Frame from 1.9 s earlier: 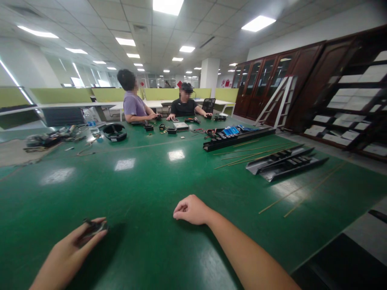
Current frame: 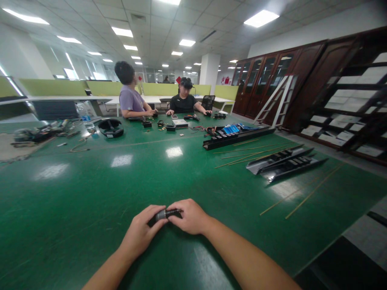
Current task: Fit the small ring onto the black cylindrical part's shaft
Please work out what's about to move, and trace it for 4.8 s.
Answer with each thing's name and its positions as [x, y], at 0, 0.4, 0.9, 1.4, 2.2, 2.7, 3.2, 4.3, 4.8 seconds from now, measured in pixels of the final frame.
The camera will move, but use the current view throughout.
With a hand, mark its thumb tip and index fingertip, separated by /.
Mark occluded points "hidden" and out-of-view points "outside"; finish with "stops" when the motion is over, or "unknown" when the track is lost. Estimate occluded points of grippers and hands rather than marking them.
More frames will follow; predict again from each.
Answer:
right hand: [171, 219]/[166, 214] [171, 218]/[167, 216] [171, 219]/[168, 216] [172, 220]/[169, 216] [174, 219]/[171, 217] [171, 219]/[171, 216] [173, 217]/[172, 213] [175, 214]/[173, 211] [176, 213]/[174, 210]

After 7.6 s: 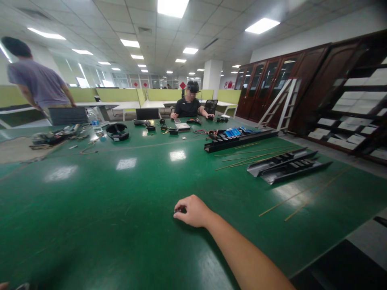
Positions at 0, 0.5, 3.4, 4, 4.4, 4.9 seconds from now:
right hand: [175, 216]/[174, 213] [175, 218]/[176, 217] [175, 218]/[173, 214] [172, 220]/[169, 203] [171, 222]/[167, 208] [171, 221]/[166, 212]

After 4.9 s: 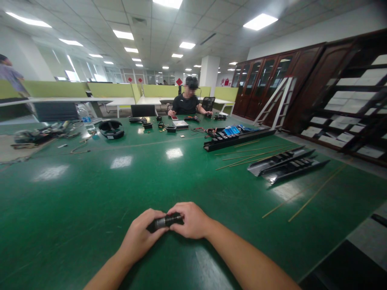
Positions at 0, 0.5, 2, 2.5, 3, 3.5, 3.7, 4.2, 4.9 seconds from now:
right hand: [172, 228]/[167, 218] [172, 227]/[167, 217] [172, 225]/[168, 219] [172, 226]/[168, 219] [171, 224]/[169, 219] [172, 222]/[170, 219] [173, 222]/[171, 218] [174, 219]/[172, 216] [176, 217]/[173, 214]

